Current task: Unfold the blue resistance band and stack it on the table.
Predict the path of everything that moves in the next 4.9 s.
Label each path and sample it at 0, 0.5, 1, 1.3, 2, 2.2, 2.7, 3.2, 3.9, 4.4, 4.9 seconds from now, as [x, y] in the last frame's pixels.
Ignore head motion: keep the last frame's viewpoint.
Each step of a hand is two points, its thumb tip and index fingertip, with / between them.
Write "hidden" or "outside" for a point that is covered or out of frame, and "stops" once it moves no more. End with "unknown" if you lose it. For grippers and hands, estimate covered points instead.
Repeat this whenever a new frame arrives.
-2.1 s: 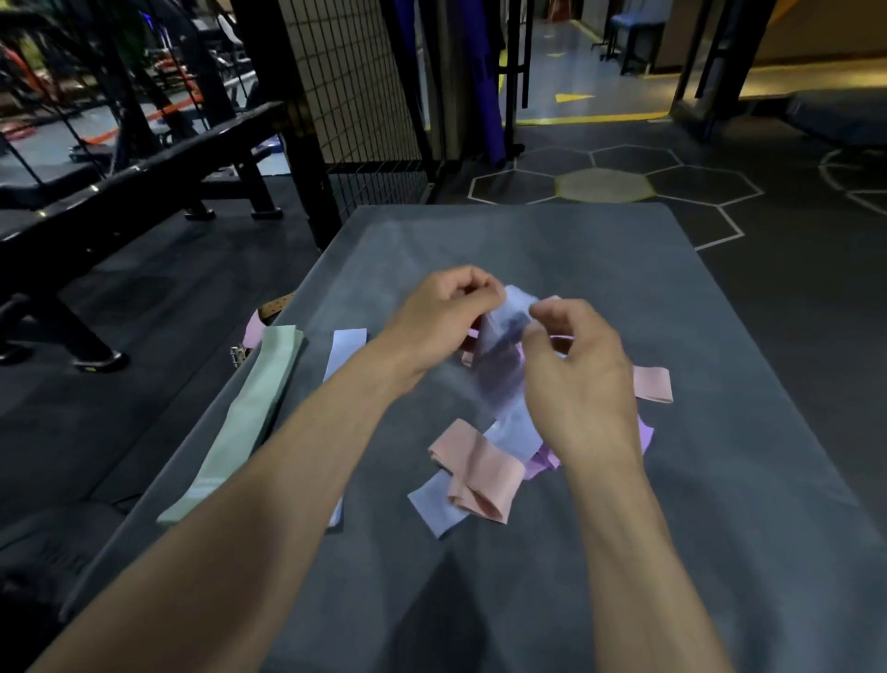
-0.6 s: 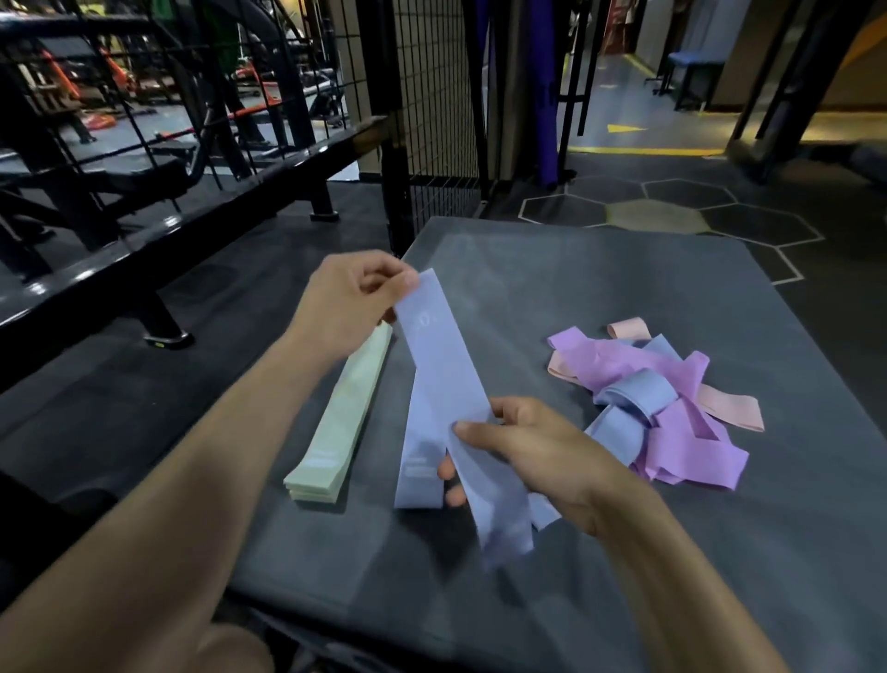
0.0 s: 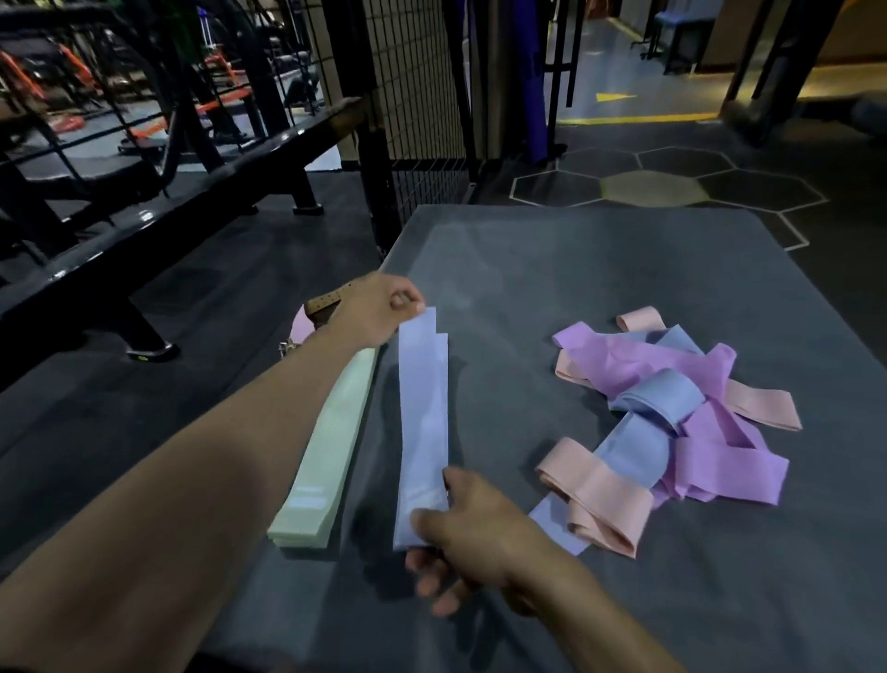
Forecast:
blue resistance band: [421, 430] [422, 426] [425, 435] [426, 438] [429, 459] stops
blue resistance band: [660, 395] [660, 395] [660, 395] [660, 395] [660, 395] [660, 395] [674, 360] [577, 348] [490, 361] [501, 331] [547, 405]
left hand: [421, 306]/[420, 312] [432, 323]/[433, 328] [429, 325]/[434, 333] [429, 323]/[431, 333] [482, 334]/[475, 334] [591, 398]/[596, 373] [684, 325]/[675, 325] [571, 274]/[586, 267] [467, 318]/[471, 311] [463, 350]/[457, 345] [516, 499]/[535, 455]
right hand: [421, 511]/[415, 508] [432, 488]/[439, 511] [434, 505]/[448, 487] [429, 513]/[451, 492] [504, 439]/[527, 436] [600, 405]/[614, 405] [717, 357]/[711, 335] [656, 363]/[659, 293] [520, 401]/[527, 418] [586, 323]/[603, 330] [599, 278]/[608, 281]

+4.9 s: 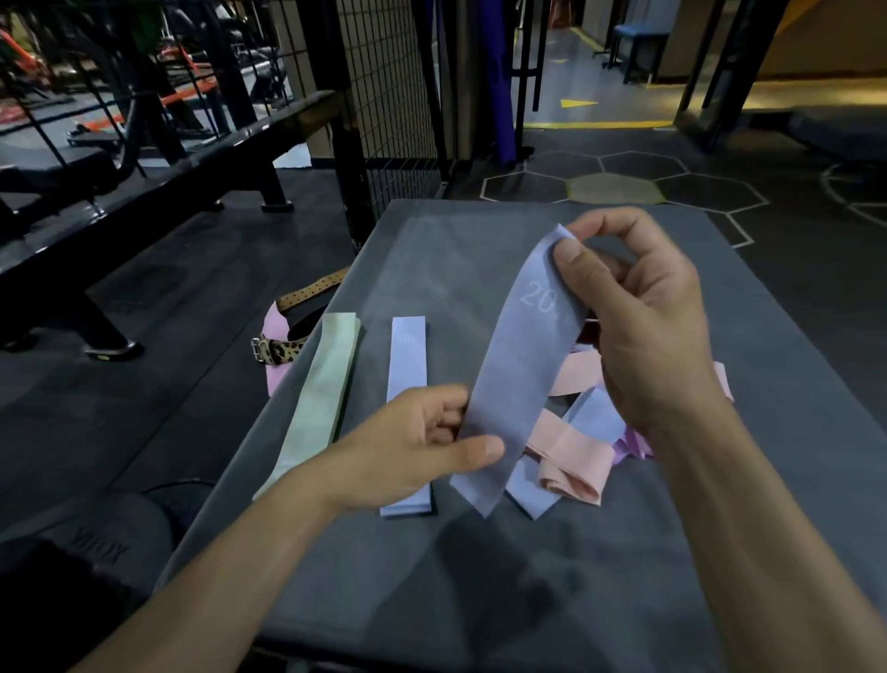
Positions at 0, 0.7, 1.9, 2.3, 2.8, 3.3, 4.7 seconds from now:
blue resistance band: [518, 368] [469, 383] [406, 407] [406, 406] [386, 398] [396, 419] [396, 419]
blue resistance band: [593, 419] [593, 419] [593, 419] [593, 419] [593, 419] [593, 419] [508, 333]
left hand: [493, 450]/[509, 412] [384, 489]/[364, 527] [390, 468]/[387, 485] [382, 481]/[388, 475] [378, 474]/[382, 466] [370, 462]/[375, 445] [454, 281]/[480, 277]
right hand: [560, 243]/[568, 244] [535, 245]/[535, 244] [398, 323]/[401, 318] [398, 324]/[405, 319] [415, 320]/[431, 308] [444, 428]/[440, 409] [531, 325]/[524, 337]

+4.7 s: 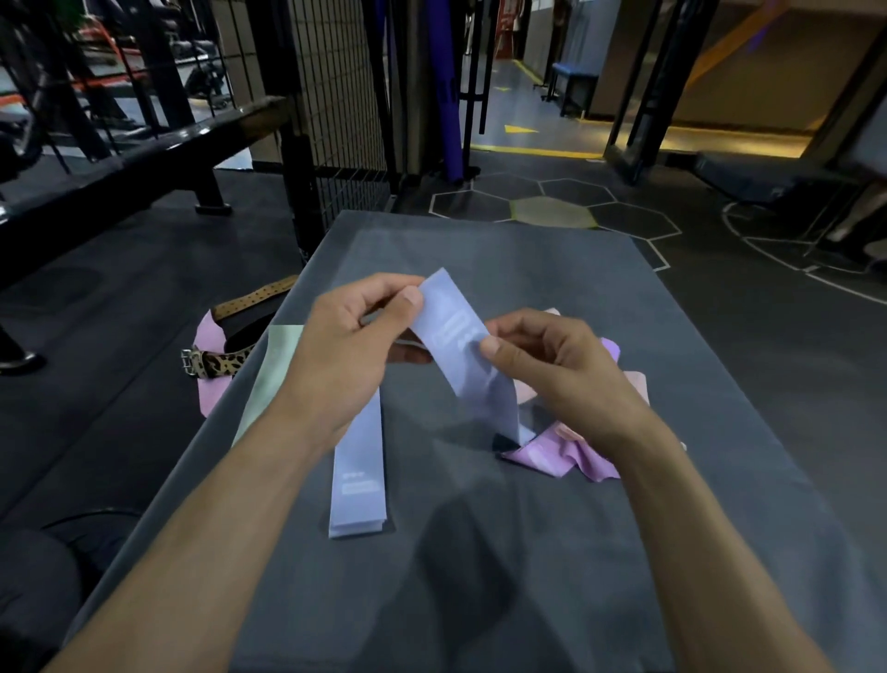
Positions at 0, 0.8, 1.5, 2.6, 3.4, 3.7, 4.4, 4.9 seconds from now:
blue resistance band: [464, 347] [496, 339] [444, 430] [438, 335] [330, 366] [317, 396] [319, 408] [310, 408]
left hand: [414, 296]/[439, 294] [464, 428]/[459, 435] [399, 351]/[402, 328] [420, 438]/[420, 437] [332, 436]/[321, 435] [326, 452]/[331, 457] [332, 474]/[342, 468] [339, 474]/[341, 465]
right hand: [487, 340]/[479, 351] [548, 264]/[538, 279] [554, 415]/[559, 413] [482, 230]/[487, 217] [391, 264]/[391, 268] [365, 311]/[369, 310] [364, 335]/[370, 328] [326, 331]/[362, 334]

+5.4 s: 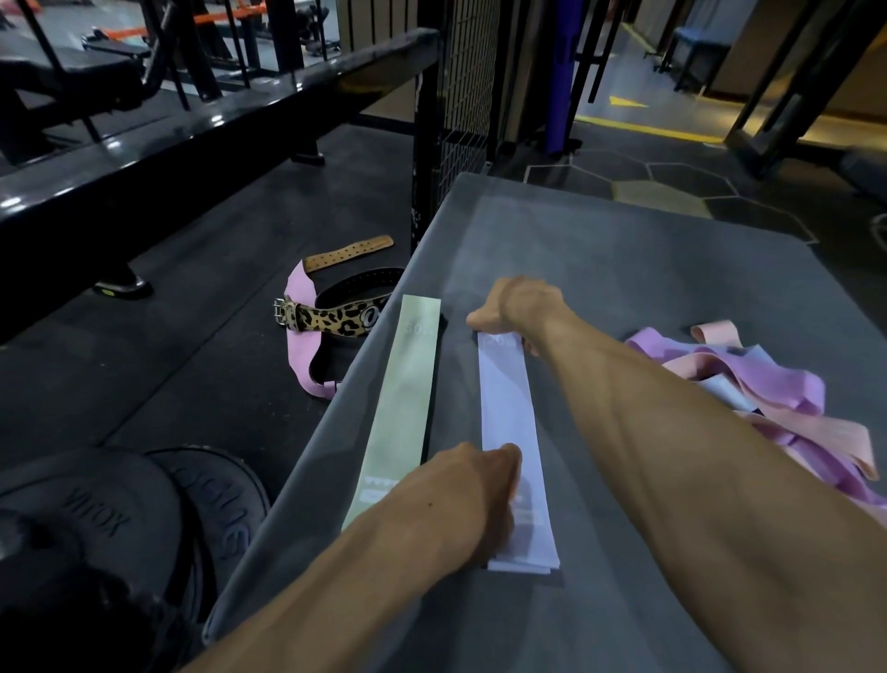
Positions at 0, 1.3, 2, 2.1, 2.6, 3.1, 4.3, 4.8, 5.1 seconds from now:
blue resistance band: [509, 423] [721, 423] stops
blue resistance band: [726, 391] [726, 391] [877, 333] outside outside outside [731, 493] [778, 391] [767, 385]
left hand: [498, 496]/[500, 488] [595, 468]/[573, 474] [669, 446]/[656, 449] [673, 435]/[664, 441] [752, 421]/[735, 389] [743, 530]/[744, 519] [701, 401]/[720, 367] [736, 464]/[728, 399] [647, 479]/[653, 494]
right hand: [491, 320]/[503, 321] [749, 388]/[733, 376] outside/[882, 346] outside outside outside [746, 415]/[739, 413] [871, 294]/outside outside

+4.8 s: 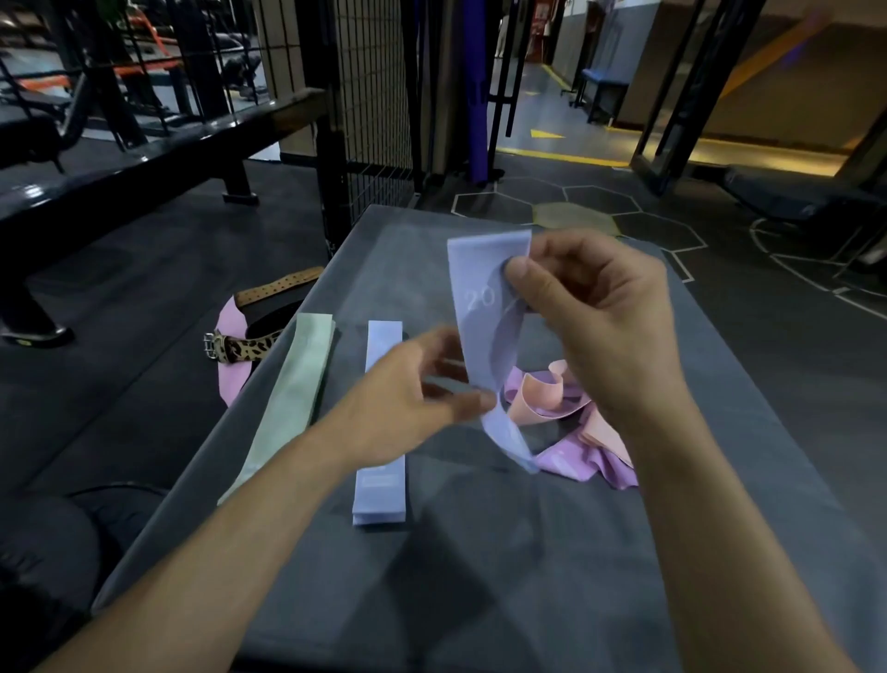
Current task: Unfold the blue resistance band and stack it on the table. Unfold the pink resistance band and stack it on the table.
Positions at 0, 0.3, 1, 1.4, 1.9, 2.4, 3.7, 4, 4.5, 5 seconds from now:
blue resistance band: [489, 340] [493, 341] [385, 363] [351, 395] [347, 398] [334, 397] [328, 414] [329, 412] [462, 443] [462, 443]
left hand: [492, 400]/[492, 357] [459, 428]/[461, 438] [384, 453]/[373, 446] [368, 465]/[365, 481] [367, 471]/[364, 469] [370, 473]/[356, 470] [359, 447]/[351, 439] [361, 439]/[358, 416] [415, 413]/[425, 395] [490, 398]/[513, 356]
right hand: [513, 270]/[519, 263] [544, 234]/[546, 224] [440, 264]/[444, 264] [393, 322]/[400, 320] [388, 330]/[403, 324] [368, 333]/[380, 333] [384, 470]/[399, 480] [383, 467]/[391, 470] [513, 414]/[508, 406] [647, 413]/[619, 399]

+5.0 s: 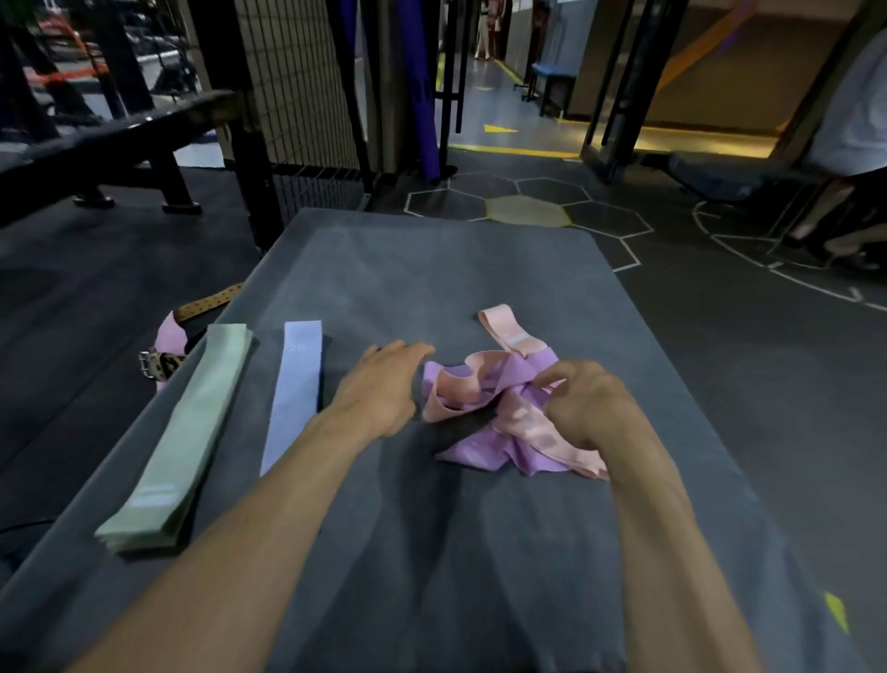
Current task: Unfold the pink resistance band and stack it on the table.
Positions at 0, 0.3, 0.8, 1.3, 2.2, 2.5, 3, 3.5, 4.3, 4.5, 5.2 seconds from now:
pink resistance band: [455, 391] [463, 396] [480, 347] [444, 340] [408, 326] [384, 315] [419, 332] [403, 346] [438, 519] [435, 507] [414, 489]
purple resistance bands: [502, 423] [502, 423] [502, 423] [502, 423] [477, 425] [478, 434] [553, 412] stops
left hand: [403, 395]/[427, 351] [436, 401]/[445, 387] [466, 316]/[468, 305] [417, 291]/[418, 272] [399, 234]/[402, 224] [353, 200]/[355, 192] [426, 262]/[432, 247] [361, 204]/[358, 182] [369, 546]/[399, 521] [388, 487]/[402, 473] [399, 383]/[395, 370]
right hand: [553, 397]/[529, 386] [567, 407]/[540, 394] [518, 321]/[496, 299] [456, 321]/[452, 331] [479, 417]/[467, 369] [496, 386]/[494, 395] [579, 375]/[585, 357] [422, 395]/[429, 407] [459, 442]/[431, 441] [454, 404]/[450, 409] [392, 391]/[398, 382]

